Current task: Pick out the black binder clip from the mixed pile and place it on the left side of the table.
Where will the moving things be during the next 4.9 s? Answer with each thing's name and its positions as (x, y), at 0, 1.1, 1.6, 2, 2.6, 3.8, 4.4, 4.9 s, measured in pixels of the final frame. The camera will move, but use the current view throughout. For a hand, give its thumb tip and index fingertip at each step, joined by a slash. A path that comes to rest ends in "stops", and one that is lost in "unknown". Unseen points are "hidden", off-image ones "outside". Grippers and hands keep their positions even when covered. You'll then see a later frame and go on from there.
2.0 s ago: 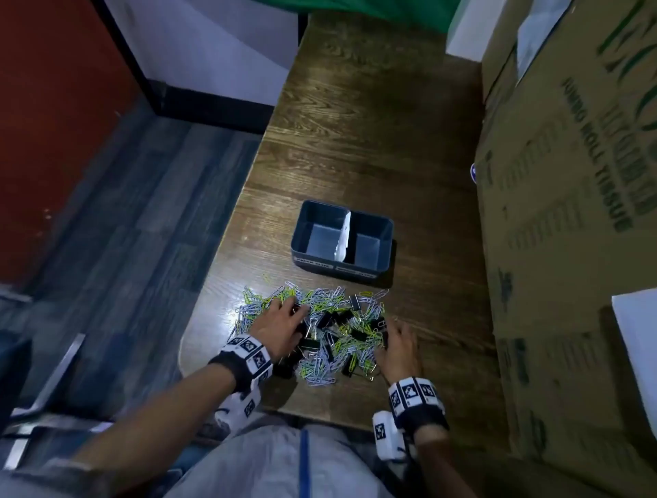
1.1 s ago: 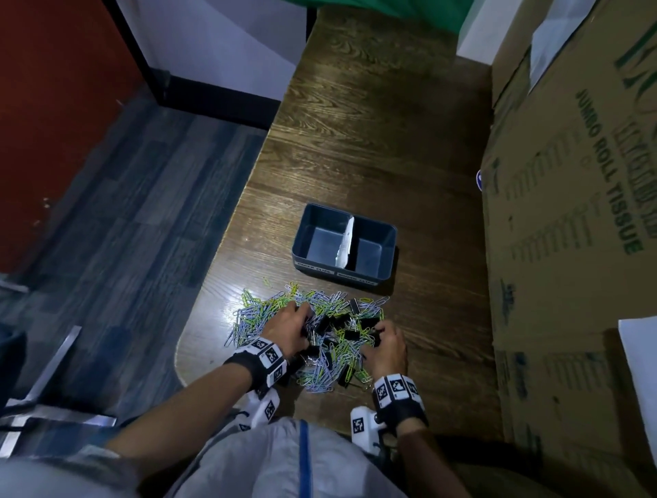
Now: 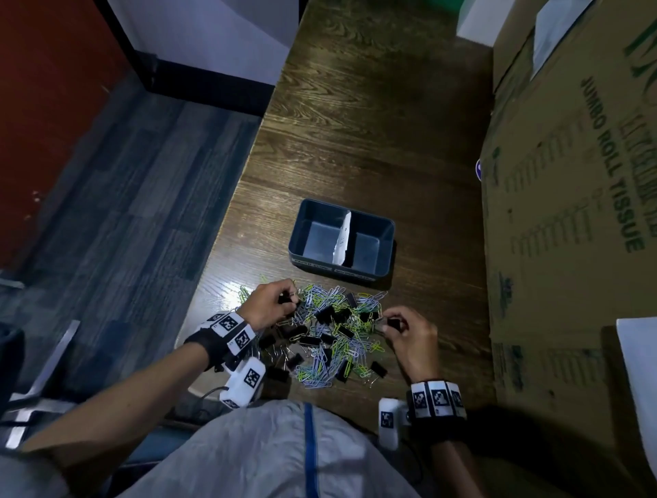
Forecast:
black binder clip: (284, 297) (273, 280) (268, 269) (259, 270) stops
small black binder clip: hidden hidden hidden hidden hidden (334, 298) (234, 268) (233, 271)
black binder clip: (394, 323) (408, 326) (397, 319) (378, 322) (434, 337) (436, 345) stops
black binder clip: hidden hidden hidden hidden hidden (367, 325) (424, 316) (437, 328)
left hand: (294, 308)/(293, 302) (282, 289)/(283, 284) (279, 282)/(271, 262) (347, 330)/(332, 334) (305, 318)/(312, 301) (340, 301)/(339, 290) (242, 281)/(233, 259) (292, 319)/(287, 297)
right hand: (383, 328)/(382, 317) (392, 326)/(394, 316) (384, 319)/(388, 308) (371, 326)/(376, 314) (423, 339)/(424, 332) (362, 337)/(368, 322) (414, 325)/(422, 308) (432, 338)/(439, 325)

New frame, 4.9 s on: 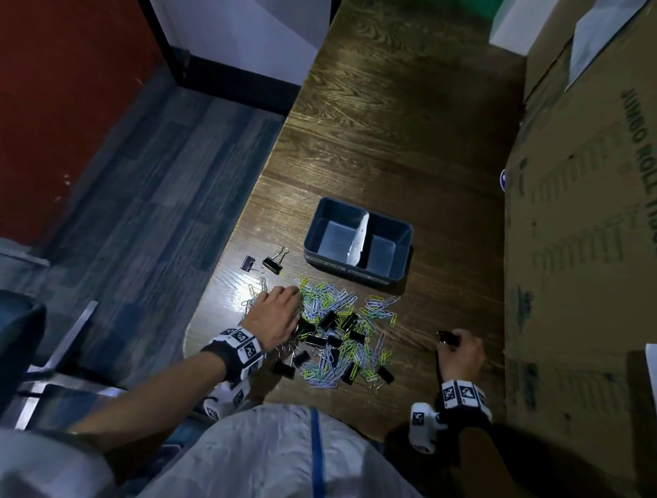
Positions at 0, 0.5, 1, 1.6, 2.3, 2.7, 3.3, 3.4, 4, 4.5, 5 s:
black binder clip: hidden (329, 320) (329, 320) (341, 321) (257, 281) (248, 286) stops
black binder clip: hidden hidden hidden hidden hidden hidden hidden hidden (294, 344) (278, 318) (246, 308)
black binder clip: hidden hidden (344, 325) (359, 325) (431, 330) (424, 337) stops
black binder clip: hidden hidden hidden hidden (351, 375) (351, 375) (351, 375) (351, 375) (357, 356) (375, 342) (402, 337)
left hand: (302, 315)/(299, 294) (316, 325)/(313, 299) (309, 329)/(304, 293) (327, 338)/(341, 311) (257, 295)/(254, 274) (269, 317)/(247, 304) (305, 342)/(304, 306) (299, 343)/(296, 312) (293, 355)/(298, 335) (275, 323)/(281, 322) (252, 321)/(243, 300)
right hand: (443, 348)/(451, 335) (360, 336)/(360, 315) (340, 337)/(343, 311) (351, 331)/(353, 321) (422, 334)/(420, 325) (412, 342)/(416, 334) (355, 352)/(366, 327) (356, 354)/(367, 335) (352, 369)/(352, 345) (356, 351)/(371, 339) (391, 338)/(405, 332)

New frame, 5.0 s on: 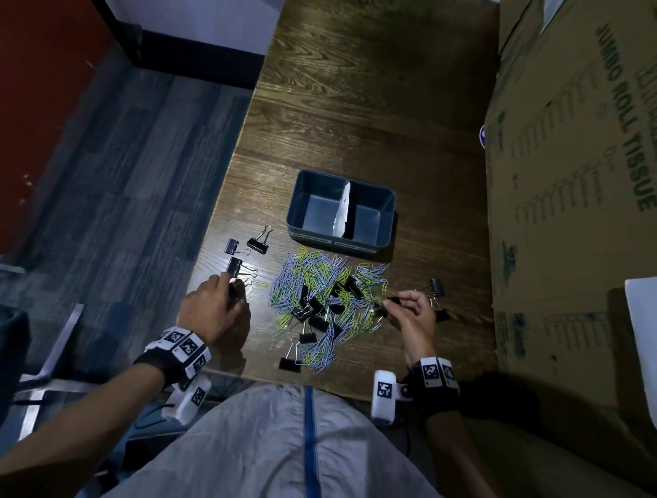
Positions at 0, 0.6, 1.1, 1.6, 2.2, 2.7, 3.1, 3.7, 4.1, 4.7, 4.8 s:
black binder clip: (289, 365) (298, 354) (301, 348) (288, 341) (244, 316) (233, 314) stops
black binder clip: (318, 323) (318, 323) (318, 323) (318, 323) (318, 323) (318, 323) (321, 328) (309, 323) (246, 277) stops
black binder clip: (393, 302) (403, 312) (430, 326) stops
black binder clip: (379, 310) (379, 310) (381, 312) (432, 302) (432, 303) (432, 303) (432, 303) (432, 303) (432, 303) hidden hidden
black binder clip: hidden (356, 293) (356, 293) (356, 293) (351, 290) (376, 292) (424, 304) (413, 311) stops
black binder clip: hidden hidden hidden hidden hidden (349, 284) (349, 284) (348, 285) (360, 279) (430, 301) (431, 302)
left hand: (243, 304)/(230, 284) (290, 371)/(301, 361) (298, 353)/(301, 346) (298, 346)/(296, 342) (241, 336)/(251, 314) (282, 331)/(287, 310) (315, 333)/(326, 314) (312, 331)/(315, 318) (251, 284)/(246, 273) (277, 318)/(279, 286) (283, 315)/(284, 284)
right hand: (383, 304)/(397, 297) (394, 321)/(399, 312) (370, 313)/(374, 302) (423, 307)/(430, 297) (353, 306)/(350, 288) (366, 298)/(374, 286) (419, 312)/(421, 302) (353, 297)/(345, 277) (356, 287)/(364, 280) (429, 307)/(432, 298) (432, 312)/(436, 302)

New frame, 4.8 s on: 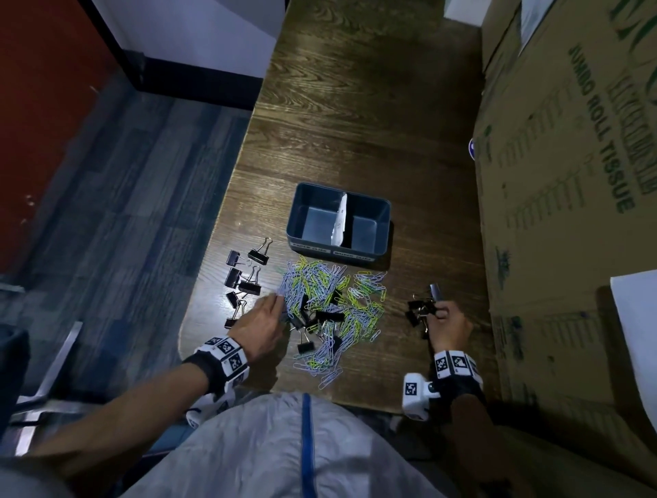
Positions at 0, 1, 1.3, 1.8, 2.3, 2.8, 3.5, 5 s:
black binder clip: (324, 315) (332, 318) (329, 309) (244, 280) (257, 267) stops
black binder clip: hidden hidden hidden (313, 305) (313, 305) (313, 305) (321, 297) (251, 301)
black binder clip: (338, 316) (341, 319) (355, 314) (419, 302) (425, 305) (425, 305) (425, 305) hidden
black binder clip: hidden hidden hidden (322, 323) (322, 323) (322, 323) (333, 326) (411, 297)
left hand: (285, 324)/(285, 293) (316, 333)/(336, 307) (315, 319)/(323, 306) (247, 295)/(242, 285) (292, 336)/(314, 307) (293, 322)/(297, 306) (314, 310)/(318, 289) (273, 339)/(285, 315)
right hand: (431, 318)/(434, 308) (350, 332)/(340, 311) (351, 324)/(349, 311) (422, 307)/(424, 297) (356, 330)/(348, 317) (340, 334)/(324, 319) (337, 341)/(333, 321) (417, 296)/(420, 288)

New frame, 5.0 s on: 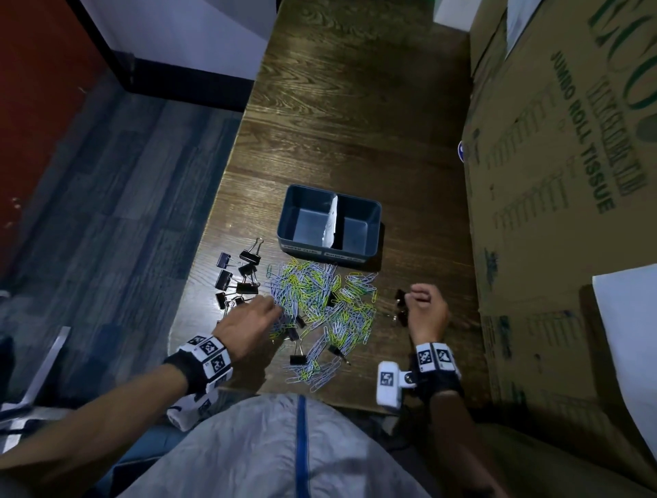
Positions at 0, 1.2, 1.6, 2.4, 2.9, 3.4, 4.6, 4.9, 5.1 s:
small black binder clip: (300, 321) (317, 322) (309, 308) (277, 306) (253, 304) stops
black binder clip: (292, 334) (292, 334) (292, 334) (292, 334) (300, 328) (320, 328) (254, 296) (249, 295) (245, 295)
black binder clip: (401, 298) (391, 272) stops
black binder clip: (336, 351) (324, 345) (367, 307) (406, 300) stops
black binder clip: (332, 299) (332, 299) (332, 299) (332, 299) (333, 298) (337, 297) (381, 293) (424, 293) (412, 297)
left hand: (264, 342)/(276, 317) (303, 330)/(315, 315) (300, 318)/(298, 315) (277, 338)/(288, 320) (289, 336)/(296, 320) (293, 336)/(313, 320) (254, 323)/(261, 308) (243, 324)/(242, 312) (247, 330)/(247, 313)
right hand: (408, 297)/(410, 289) (322, 355)/(324, 337) (358, 317)/(360, 305) (339, 308)/(334, 293) (335, 309)/(340, 292) (328, 306)/(336, 287) (378, 299)/(377, 291) (426, 300)/(424, 292) (409, 305)/(412, 293)

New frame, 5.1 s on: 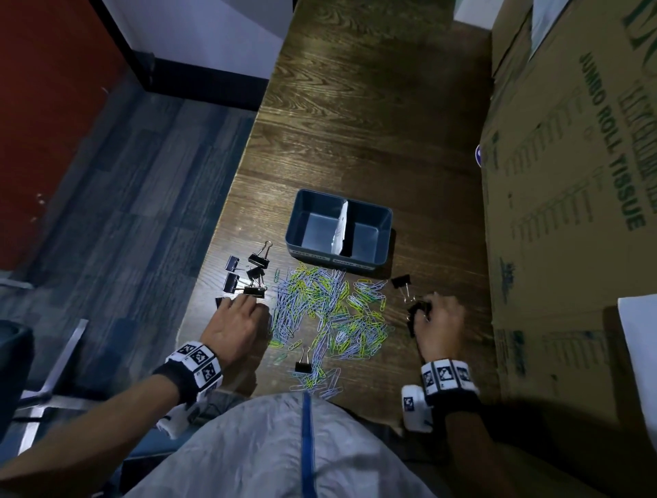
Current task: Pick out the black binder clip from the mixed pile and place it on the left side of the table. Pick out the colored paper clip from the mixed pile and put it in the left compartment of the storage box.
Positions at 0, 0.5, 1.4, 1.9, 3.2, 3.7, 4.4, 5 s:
black binder clip: (303, 367) (303, 365) (343, 314) (435, 304) (453, 314) stops
left hand: (253, 335)/(253, 318) (287, 350)/(289, 335) (300, 371)/(329, 355) (284, 362)/(286, 349) (304, 381)/(304, 372) (281, 371)/(282, 357) (327, 296)/(306, 263) (330, 304)/(324, 277)
right hand: (419, 316)/(422, 303) (308, 374)/(303, 354) (338, 321)/(339, 312) (430, 310)/(435, 301) (319, 375)/(333, 367) (354, 350)/(384, 329) (334, 304)/(364, 279) (341, 309)/(353, 281)

